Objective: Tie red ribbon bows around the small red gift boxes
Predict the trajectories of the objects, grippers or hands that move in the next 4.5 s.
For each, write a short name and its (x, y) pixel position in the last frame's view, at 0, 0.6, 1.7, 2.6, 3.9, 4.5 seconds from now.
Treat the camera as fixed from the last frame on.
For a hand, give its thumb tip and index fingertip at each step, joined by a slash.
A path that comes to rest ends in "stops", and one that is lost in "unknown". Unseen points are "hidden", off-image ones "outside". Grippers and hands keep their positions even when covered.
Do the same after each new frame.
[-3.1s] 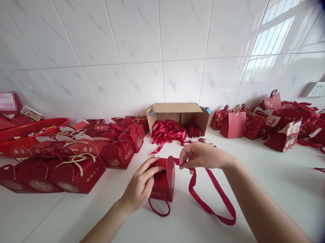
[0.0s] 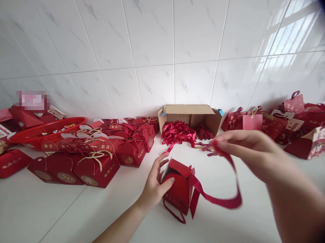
small red gift box with cord handle: (179, 187) (186, 195) (192, 205) (193, 205) (201, 215) (201, 215)
red satin ribbon: (223, 200) (204, 193) (189, 176) (205, 185) (223, 188) (227, 185)
left hand: (172, 177)/(168, 155) (169, 178)/(172, 160) (164, 163)/(165, 166) (169, 209)/(175, 213) (149, 173)/(153, 172) (160, 142)/(171, 140)
right hand: (220, 147)/(213, 147) (179, 170)/(186, 164) (219, 208)/(210, 190) (215, 218)/(206, 206) (264, 166)/(249, 158) (259, 144)/(243, 135)

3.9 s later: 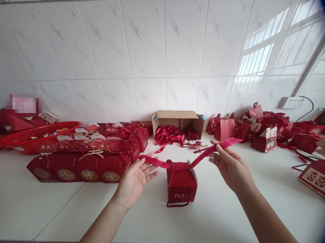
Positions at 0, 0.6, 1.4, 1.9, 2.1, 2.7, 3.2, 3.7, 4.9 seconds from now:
red satin ribbon: (196, 162) (196, 157) (184, 131) (180, 140) (177, 141) (180, 141) (179, 141) (183, 163) (182, 175)
left hand: (146, 159)/(149, 157) (155, 134)/(162, 132) (184, 128)/(180, 116) (179, 132)/(180, 126) (175, 131)/(179, 128) (178, 137)/(181, 132) (179, 130)/(183, 130) (147, 154)/(152, 150) (174, 167)/(169, 178)
right hand: (218, 146)/(212, 143) (212, 132)/(207, 129) (189, 129)/(185, 128) (190, 136)/(181, 138) (189, 137)/(180, 136) (191, 137)/(183, 135) (192, 136)/(182, 136) (225, 160)/(227, 170) (194, 169)/(202, 181)

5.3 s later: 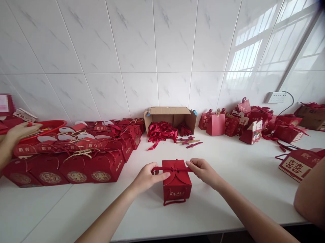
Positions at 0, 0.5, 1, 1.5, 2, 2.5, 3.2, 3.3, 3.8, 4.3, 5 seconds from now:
small red gift box with cord handle: (176, 180) (176, 180) (177, 185) (179, 193) (178, 190) (177, 190) (174, 190) (173, 190) (170, 186) (278, 142) (278, 142)
red satin ribbon: (175, 169) (174, 170) (175, 174) (176, 171) (175, 169) (174, 172) (171, 176) (171, 176) (170, 173) (281, 133) (281, 133)
left hand: (170, 173)/(163, 173) (165, 169)/(157, 177) (162, 185)/(162, 191) (170, 175)/(179, 175) (171, 174)/(178, 179) (168, 169)/(171, 174) (162, 173)/(161, 174) (159, 171)/(160, 172) (156, 167)/(157, 167) (153, 172)/(151, 160) (156, 183)/(157, 169)
right hand: (186, 161)/(197, 171) (190, 164)/(195, 171) (197, 166)/(196, 174) (174, 176)/(176, 178) (181, 178)/(183, 178) (182, 174)/(184, 176) (191, 180)/(194, 181) (191, 182)/(194, 182) (188, 184)/(194, 184) (189, 205)/(187, 159) (227, 180)/(238, 173)

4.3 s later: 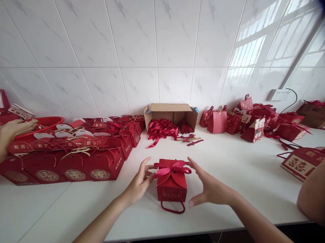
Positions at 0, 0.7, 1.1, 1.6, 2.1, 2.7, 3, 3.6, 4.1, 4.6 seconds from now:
small red gift box with cord handle: (106, 165) (106, 165) (106, 165) (124, 169) (157, 172) (156, 166) (156, 165) (157, 166) (163, 163) (164, 161)
red satin ribbon: hidden hidden hidden hidden hidden hidden hidden (173, 118) (201, 152) (191, 157)
left hand: (154, 170)/(152, 158) (156, 181)/(157, 167) (120, 158)/(104, 145) (125, 169)/(121, 159) (151, 180)/(159, 160) (151, 178)/(159, 160) (151, 180)/(158, 159) (153, 179)/(159, 160) (155, 174)/(165, 156) (164, 157)/(165, 152)
right hand: (191, 204)/(189, 157) (228, 178)/(240, 171) (229, 181)/(235, 172) (228, 182)/(231, 173) (214, 177)/(211, 171) (184, 183)/(177, 186) (162, 146)/(158, 142) (179, 110)/(179, 113) (188, 132)/(190, 137) (177, 146)/(181, 152)

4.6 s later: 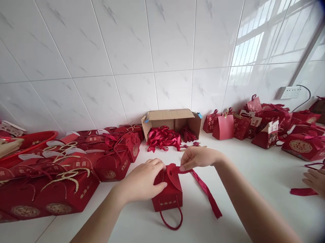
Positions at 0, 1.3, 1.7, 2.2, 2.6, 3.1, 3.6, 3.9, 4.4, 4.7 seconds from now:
small red gift box with cord handle: (167, 188) (167, 188) (167, 186) (171, 194) (172, 194) (176, 198) (174, 198) (173, 199) (174, 201) (175, 205)
red satin ribbon: (202, 186) (194, 187) (193, 156) (175, 178) (174, 179) (175, 183) (171, 184) (159, 173) (176, 181) (178, 183)
left hand: (167, 183)/(168, 175) (166, 164)/(163, 160) (161, 170)/(159, 169) (155, 172)/(161, 161) (154, 172)/(161, 158) (158, 177)/(164, 162) (160, 167)/(158, 173) (106, 138)/(108, 134) (167, 179)/(166, 175) (169, 190)/(160, 194)
right hand: (183, 169)/(188, 178) (174, 155)/(179, 159) (215, 127)/(211, 138) (164, 167)/(172, 174) unknown

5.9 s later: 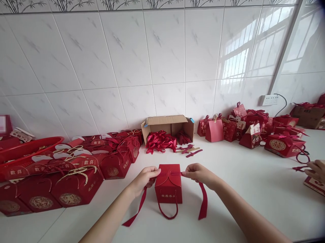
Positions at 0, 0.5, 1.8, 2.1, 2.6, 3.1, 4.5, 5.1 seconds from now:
small red gift box with cord handle: (169, 184) (172, 187) stops
red satin ribbon: (172, 174) (174, 176) (175, 179) (174, 178) (174, 178) (181, 176) (174, 171) (176, 173)
left hand: (164, 170)/(155, 176) (162, 173)/(161, 183) (161, 179)/(155, 191) (161, 179)/(154, 190) (161, 180)/(155, 190) (151, 196)/(156, 198) unknown
right hand: (181, 173)/(190, 176) (182, 174)/(190, 182) (185, 177)/(198, 179) (185, 177)/(197, 180) (185, 177)/(193, 185) (197, 163)/(196, 176) (180, 137)/(181, 141) (191, 127)/(187, 133)

